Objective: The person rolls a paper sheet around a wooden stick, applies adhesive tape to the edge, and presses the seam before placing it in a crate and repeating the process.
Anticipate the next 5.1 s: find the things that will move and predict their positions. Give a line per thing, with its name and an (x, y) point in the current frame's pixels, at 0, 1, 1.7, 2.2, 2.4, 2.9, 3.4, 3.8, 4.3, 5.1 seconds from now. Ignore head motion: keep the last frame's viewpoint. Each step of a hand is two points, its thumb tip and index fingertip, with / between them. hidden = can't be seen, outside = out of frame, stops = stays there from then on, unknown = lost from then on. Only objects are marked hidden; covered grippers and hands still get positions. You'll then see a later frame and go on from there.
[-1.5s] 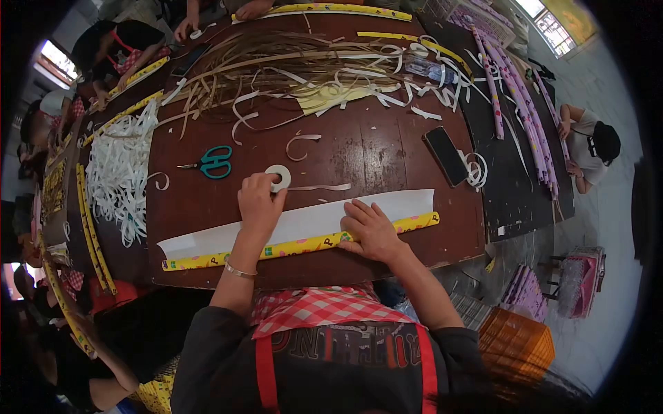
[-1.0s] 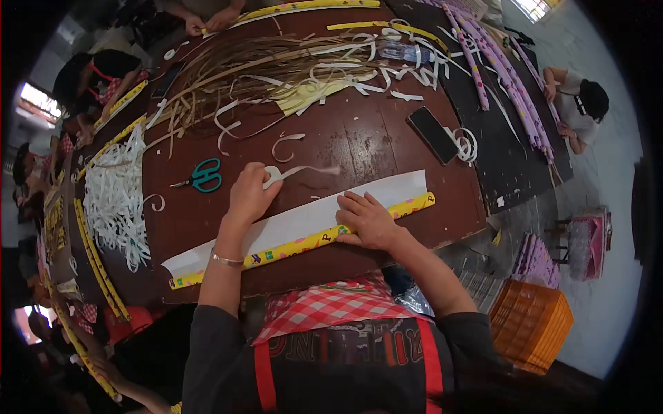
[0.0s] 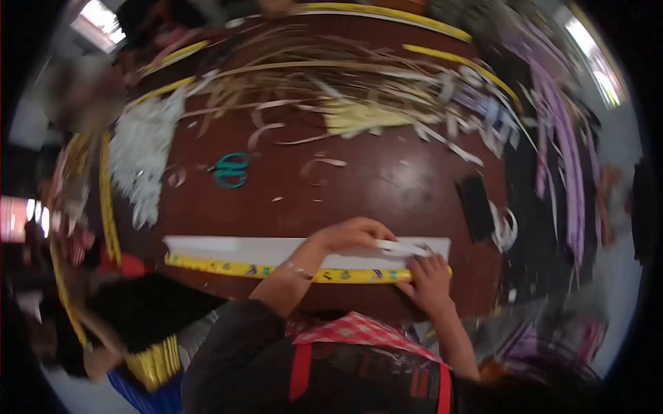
white tape roll: (390, 246) (427, 245) (420, 255) (416, 240) (416, 242) (416, 242) (412, 243) stops
yellow patterned paper, partly rolled: (311, 268) (276, 255) (267, 263) (270, 261) (271, 261) (314, 268) (376, 268) (378, 269) (378, 268) (363, 268)
left hand: (377, 248)/(374, 247) (420, 259)/(425, 251) (423, 245)/(422, 255) (416, 230)/(422, 240) (416, 233)/(422, 242) (414, 240)/(419, 240) (413, 246)/(406, 249) (412, 256)/(407, 252) (410, 255)/(403, 253) (405, 244)/(399, 249)
right hand: (399, 282)/(412, 262) (419, 273)/(418, 257) (417, 267)/(419, 254) (425, 268)/(428, 257) (429, 267)/(431, 257) (429, 268)/(434, 257) (450, 264)/(460, 256) (450, 265)/(456, 263) (455, 261)/(456, 262) (449, 246)/(450, 247)

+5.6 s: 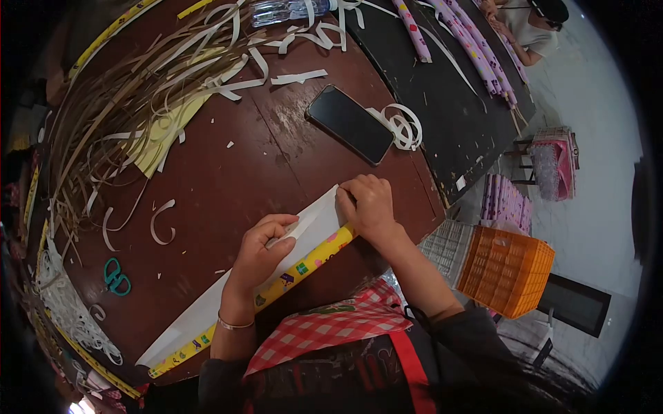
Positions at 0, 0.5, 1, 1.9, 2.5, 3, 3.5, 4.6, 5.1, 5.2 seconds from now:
white tape roll: (283, 235) (284, 233) (285, 232) (284, 231) (282, 231) (282, 231) (279, 235) (273, 242) (253, 251) (249, 254)
left hand: (291, 243)/(285, 247) (296, 246)/(282, 246) (295, 248)/(283, 244) (293, 246)/(279, 245) (292, 245)/(278, 244) (293, 245)/(279, 245) (294, 248)/(276, 247) (287, 250)/(275, 250) (266, 263)/(253, 256) (260, 266)/(249, 258)
right hand: (342, 192)/(345, 192) (341, 193)/(344, 192) (340, 193)/(344, 192) (341, 191)/(344, 189) (342, 191)/(343, 188) (340, 192)/(343, 189) (341, 192)/(345, 189) (334, 222)/(333, 206) stops

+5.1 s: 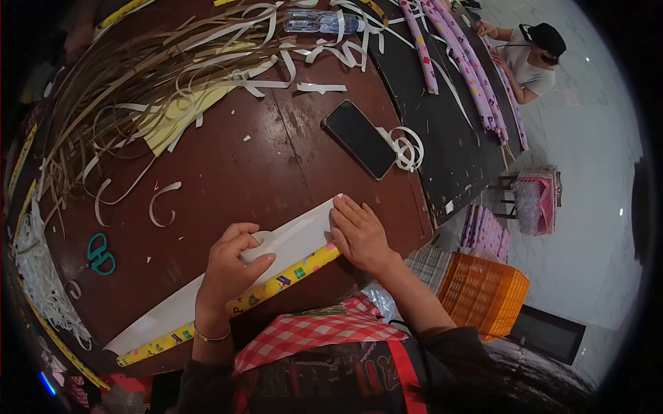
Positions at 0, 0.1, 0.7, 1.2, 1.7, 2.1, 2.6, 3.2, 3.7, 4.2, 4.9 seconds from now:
white tape roll: (257, 245) (252, 248) (242, 253) (220, 256) (216, 262) (215, 260) (217, 261) (218, 261) (211, 265) (205, 266) (198, 265)
yellow patterned paper, partly rolled: (256, 287) (254, 288) (254, 290) (251, 291) (249, 294) (247, 295) (244, 298) stops
left hand: (269, 258)/(256, 250) (263, 260)/(251, 252) (253, 263)/(241, 259) (234, 258)/(216, 260) (229, 265)/(212, 267) (231, 262)/(214, 266) (233, 265)/(217, 268) (233, 265)/(218, 267) (230, 268)/(211, 273) (220, 269)/(204, 274) (215, 264)/(197, 271)
right hand: (335, 231)/(334, 210) (334, 232)/(334, 211) (335, 235)/(336, 210) (331, 235)/(333, 207) (323, 238)/(328, 208) (319, 239)/(327, 208) (320, 237)/(328, 208) (321, 238)/(330, 208) stops

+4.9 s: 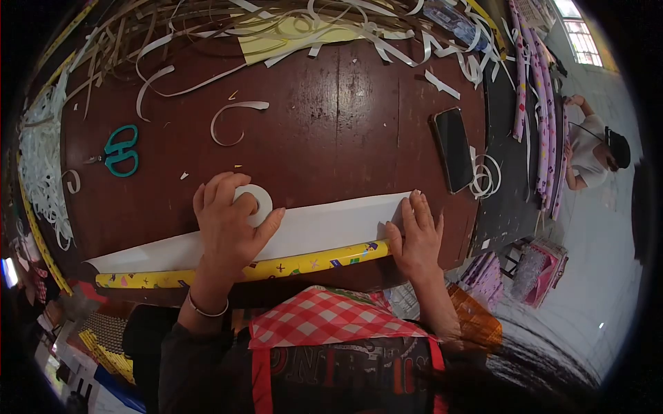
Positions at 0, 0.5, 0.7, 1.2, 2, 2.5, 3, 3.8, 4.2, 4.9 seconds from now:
white tape roll: (252, 206) (252, 197) (256, 182) (339, 104) (454, 59) (387, 97) (254, 201) (243, 214) (246, 208) (259, 203)
yellow patterned paper, partly rolled: (277, 260) (278, 257) (280, 257) (289, 256) (300, 256) (294, 256) (285, 257) (284, 257) (284, 256) (313, 259)
left hand: (272, 212)/(249, 213) (276, 204)/(253, 206) (281, 185)/(257, 189) (364, 124)/(340, 107) (454, 90)/(441, 66) (406, 126)/(381, 100) (273, 213)/(247, 211) (266, 221)/(242, 223) (272, 216)/(246, 220) (276, 207)/(256, 214)

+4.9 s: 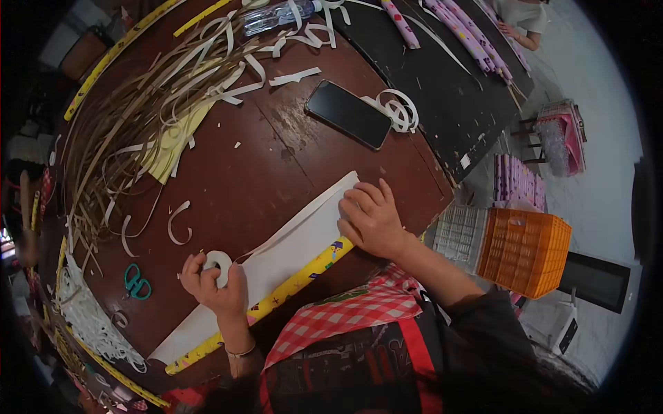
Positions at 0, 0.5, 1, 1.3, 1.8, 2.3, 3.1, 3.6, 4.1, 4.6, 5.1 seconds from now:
white tape roll: (217, 268) (233, 256) (322, 160) (368, 119) (386, 100) (391, 94) (270, 177) (235, 265) (233, 270) (226, 278) (226, 281)
yellow patterned paper, partly rolled: (281, 284) (283, 281) (292, 281) (295, 278) (298, 276) (298, 274) (289, 285) (271, 296) (261, 296) (264, 294) (266, 293)
left hand: (230, 264)/(219, 276) (235, 261)/(226, 270) (302, 132)/(325, 135) (366, 82)/(373, 99) (393, 66)/(390, 82) (402, 62)/(397, 78) (270, 177)/(250, 186) (234, 269)/(230, 267) (236, 281)/(228, 273) (232, 290)/(219, 283) (232, 297)/(218, 286)
right hand: (345, 223)/(347, 202) (343, 220)/(346, 197) (344, 222)/(347, 195) (343, 221)/(347, 192) (343, 221)/(346, 193) (342, 222)/(345, 193) (343, 221)/(345, 193) (348, 220)/(346, 193) (345, 216)/(344, 197) (344, 216)/(346, 195) (344, 216)/(347, 187)

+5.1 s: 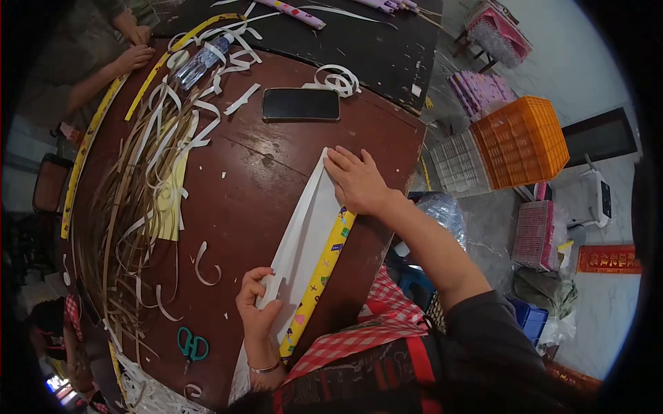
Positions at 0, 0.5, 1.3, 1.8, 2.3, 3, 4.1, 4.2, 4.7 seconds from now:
white tape roll: (267, 290) (262, 297) (260, 298) (248, 315) (249, 319) (246, 328) (244, 335) stops
yellow patterned paper, partly rolled: (310, 288) (310, 287) (308, 287) (307, 289) (307, 291) (306, 294) (308, 305) (308, 304) (307, 310)
left hand: (279, 301)/(263, 299) (271, 309)/(258, 305) (271, 307)/(261, 307) (253, 317)/(252, 320) (257, 321)/(252, 327) (250, 334)/(250, 337) (258, 335)/(244, 341) (256, 335)/(243, 342) (253, 332)/(241, 340)
right hand: (339, 185)/(328, 159) (337, 186)/(325, 164) (334, 187)/(320, 169) stops

